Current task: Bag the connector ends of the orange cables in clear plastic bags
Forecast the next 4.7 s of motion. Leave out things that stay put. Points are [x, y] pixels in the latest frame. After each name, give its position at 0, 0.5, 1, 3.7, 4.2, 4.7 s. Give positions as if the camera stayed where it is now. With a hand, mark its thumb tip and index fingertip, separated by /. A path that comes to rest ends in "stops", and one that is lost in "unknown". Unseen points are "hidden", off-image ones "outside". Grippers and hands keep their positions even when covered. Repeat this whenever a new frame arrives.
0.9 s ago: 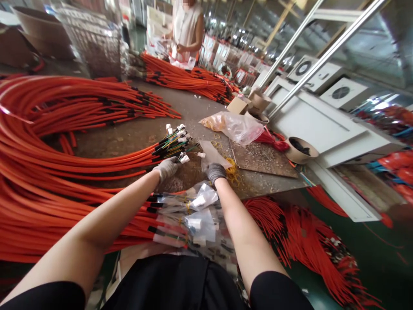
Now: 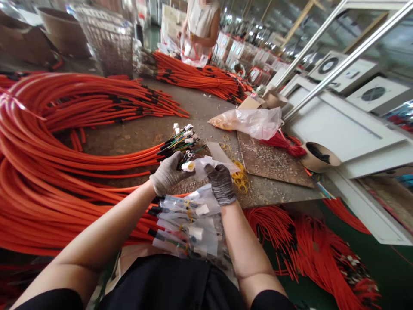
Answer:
orange cable with white connector: [126, 189] [126, 190] [125, 188] [114, 190] [127, 191] [130, 191]
clear plastic bag: [208, 166] [215, 168] [203, 162] [195, 167] [196, 163] [197, 164]
left hand: [195, 170]/[187, 162] [196, 176]/[193, 172] [190, 175]/[189, 172] [177, 174]/[179, 171] [188, 177]/[188, 177] [191, 182]/[189, 179]
right hand: [202, 166]/[205, 173] [224, 157]/[211, 158] [201, 176]/[196, 167] [199, 168]/[198, 177] [210, 168]/[210, 165] [239, 175]/[239, 175]

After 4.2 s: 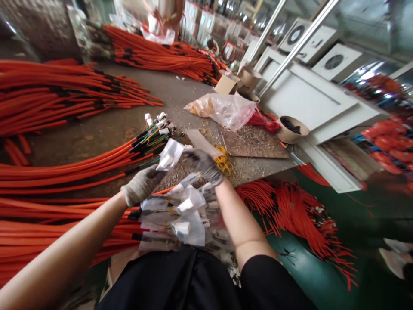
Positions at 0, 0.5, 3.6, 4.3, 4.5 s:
orange cable with white connector: [97, 201] [99, 200] [91, 209] hidden hidden
orange cable with white connector: [90, 185] [90, 185] [82, 194] [74, 200] [69, 201]
clear plastic bag: [171, 155] [171, 157] [177, 192] hidden hidden
clear plastic bag: [202, 143] [202, 143] [167, 155] [168, 153] [178, 147]
left hand: [166, 172]/[167, 171] [168, 177]/[167, 174] [161, 161]/[155, 150] [151, 173]/[153, 160] [152, 173]/[155, 158]
right hand: [189, 157]/[188, 154] [221, 158]/[221, 158] [170, 148]/[160, 158] [165, 146]/[160, 146] [178, 134]/[169, 138]

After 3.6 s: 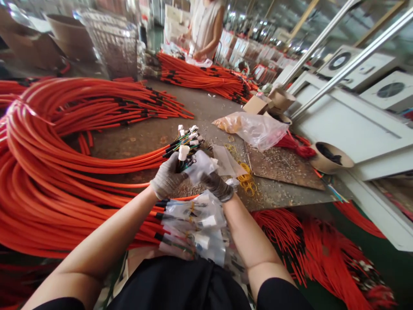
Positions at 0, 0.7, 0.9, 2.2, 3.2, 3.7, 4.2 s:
orange cable with white connector: [129, 186] [122, 190] [120, 190] [128, 190] [119, 189] [110, 190] [107, 194]
clear plastic bag: [201, 166] [202, 165] [211, 160] [196, 170] [182, 152] [171, 139] [188, 173]
yellow rubber band: hidden hidden hidden hidden hidden [169, 174] [200, 150]
left hand: [194, 170]/[189, 159] [184, 180]/[184, 168] [185, 180]/[187, 166] [188, 184]/[186, 185] [182, 172]/[180, 165] [168, 162]/[168, 153] [169, 173]/[166, 183]
right hand: [204, 160]/[194, 167] [200, 158]/[194, 157] [213, 149]/[204, 151] [195, 171]/[199, 172] [196, 165]/[187, 165] [174, 169]/[173, 176] [211, 136]/[191, 141]

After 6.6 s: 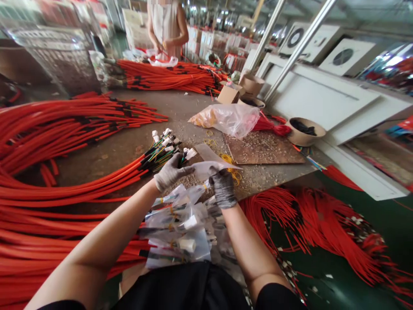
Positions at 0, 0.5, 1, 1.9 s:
orange cable with white connector: [113, 201] [121, 200] [108, 207] [112, 212]
clear plastic bag: [210, 170] [213, 168] [204, 155] [186, 168]
left hand: [192, 170]/[186, 164] [197, 176]/[192, 174] [174, 160]/[182, 160] [183, 180]/[182, 179]
right hand: [208, 168]/[212, 177] [224, 156]/[216, 157] [190, 175]/[192, 173] [223, 172]/[224, 171]

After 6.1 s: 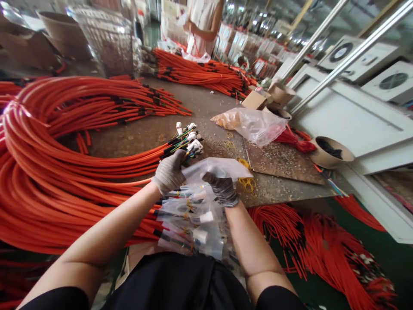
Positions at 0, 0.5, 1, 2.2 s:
clear plastic bag: [217, 170] [213, 159] [197, 158] [178, 148]
left hand: [196, 167]/[190, 160] [194, 170]/[193, 167] [183, 165]/[184, 160] [186, 167]/[183, 166]
right hand: [202, 174]/[202, 171] [226, 148]/[212, 149] [187, 174]/[190, 172] [190, 174]/[184, 174]

